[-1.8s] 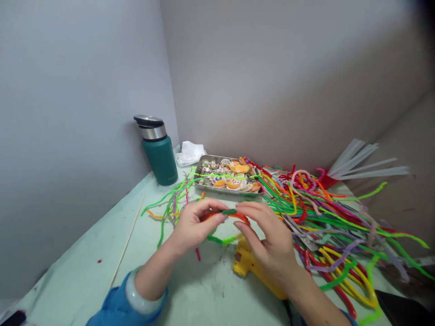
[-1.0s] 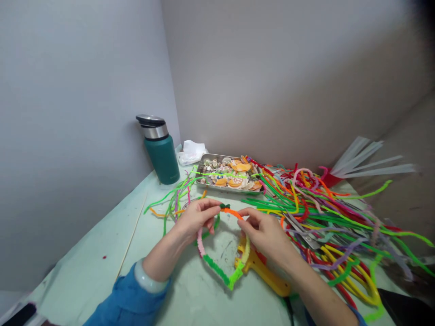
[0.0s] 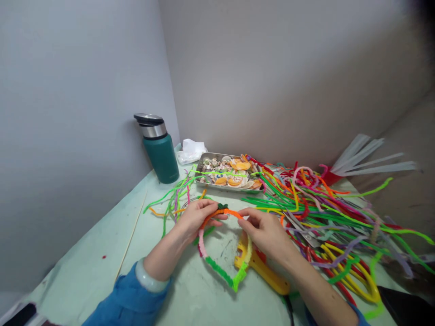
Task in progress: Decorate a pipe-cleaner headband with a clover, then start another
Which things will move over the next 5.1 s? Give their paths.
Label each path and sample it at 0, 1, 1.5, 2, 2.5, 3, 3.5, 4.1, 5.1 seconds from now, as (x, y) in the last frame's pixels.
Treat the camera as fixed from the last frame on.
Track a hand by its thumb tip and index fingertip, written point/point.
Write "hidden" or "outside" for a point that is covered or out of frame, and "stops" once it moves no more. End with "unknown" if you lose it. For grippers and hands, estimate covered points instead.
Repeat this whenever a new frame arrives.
multicolored pipe-cleaner headband: (225, 248) (226, 251) (226, 250) (226, 250) (224, 251) (222, 246) (220, 239) (232, 271) (236, 265)
small dark green clover: (222, 206) (221, 207) (222, 207) (222, 207) (222, 210) (220, 208) (214, 202) (236, 228) (231, 213)
yellow hot glue gun: (258, 263) (258, 263) (258, 263) (258, 263) (258, 263) (258, 263) (252, 258) (310, 251) (268, 229)
left hand: (220, 205)/(220, 207) (223, 205)/(219, 207) (229, 212)/(222, 208) (226, 213)/(228, 209) (223, 214)/(226, 211) (223, 212)/(225, 208) (218, 206)/(218, 202) (238, 235)/(241, 231) (233, 215)/(228, 210)
right hand: (242, 220)/(236, 220) (241, 221)/(235, 223) (243, 220)/(237, 221) (242, 220)/(236, 221) (239, 222)/(234, 222) (247, 216)/(243, 216) (258, 267)/(255, 247) (287, 254)/(278, 244) (253, 236)/(250, 237)

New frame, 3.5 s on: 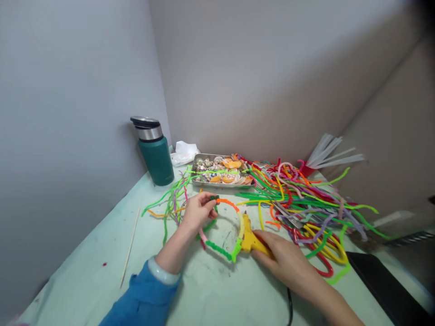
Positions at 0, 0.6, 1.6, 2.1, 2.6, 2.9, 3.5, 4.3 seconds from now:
multicolored pipe-cleaner headband: (222, 230) (234, 257) (237, 252) stops
small dark green clover: (213, 197) (235, 219) (229, 207) stops
yellow hot glue gun: (252, 241) (296, 224) (263, 215) (260, 217) (260, 217) (260, 216) (260, 217) (263, 218)
left hand: (217, 201)/(217, 197) (237, 225)/(239, 221) (231, 208)/(226, 204) (227, 211)/(226, 205) (229, 210)/(225, 205) (230, 209)/(225, 205) (230, 209)/(225, 205) (228, 205)/(226, 201)
right hand: (256, 250)/(252, 234) (281, 232)/(272, 226) (251, 223)/(247, 226) (251, 228)/(249, 232) (250, 228)/(244, 224) (250, 227)/(247, 229) (250, 230)/(245, 226) (251, 229)/(249, 231)

